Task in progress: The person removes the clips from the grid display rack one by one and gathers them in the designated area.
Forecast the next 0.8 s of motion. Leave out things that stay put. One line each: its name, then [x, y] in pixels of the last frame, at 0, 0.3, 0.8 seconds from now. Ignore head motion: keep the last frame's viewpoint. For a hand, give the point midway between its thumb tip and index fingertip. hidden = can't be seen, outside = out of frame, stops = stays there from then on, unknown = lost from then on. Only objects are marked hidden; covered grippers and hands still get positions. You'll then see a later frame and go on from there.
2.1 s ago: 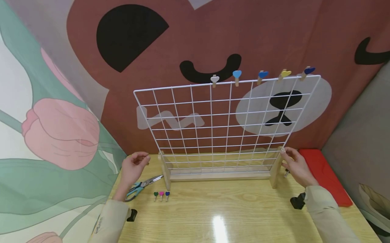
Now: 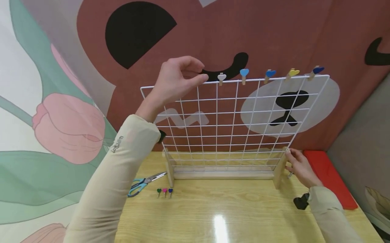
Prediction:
left hand: [207, 73] [218, 70] [229, 75]

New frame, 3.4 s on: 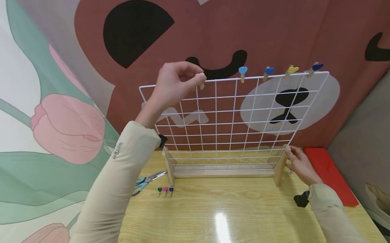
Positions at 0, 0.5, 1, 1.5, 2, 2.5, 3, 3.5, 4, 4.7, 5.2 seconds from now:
white heart clip: [202, 82] [187, 104] [185, 131] [181, 143] [170, 162] [156, 179] [154, 191] stops
left hand: [206, 77] [192, 101] [190, 129] [185, 141] [173, 159] [160, 176] [156, 188] [155, 189] [156, 189] [152, 178] [144, 147]

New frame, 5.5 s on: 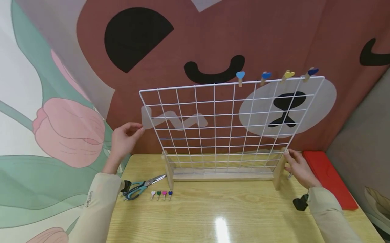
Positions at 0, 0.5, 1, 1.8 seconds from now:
left hand: [144, 128] [163, 106] [196, 85] [235, 75]

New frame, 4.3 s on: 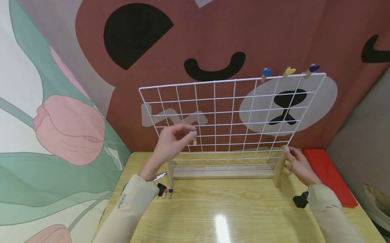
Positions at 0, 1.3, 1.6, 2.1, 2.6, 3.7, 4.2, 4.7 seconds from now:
light blue heart clip: [194, 136] [167, 194] [166, 199] [169, 202] [169, 202] stops
left hand: [197, 133] [169, 190] [168, 197] [170, 201] [169, 201] [181, 143] [207, 108] [238, 80]

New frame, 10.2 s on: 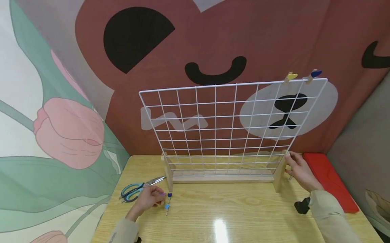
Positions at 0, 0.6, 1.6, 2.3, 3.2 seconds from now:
medium blue heart clip: [162, 198] [160, 210] stops
left hand: [166, 196] [162, 208] [159, 190] [166, 132] [220, 85]

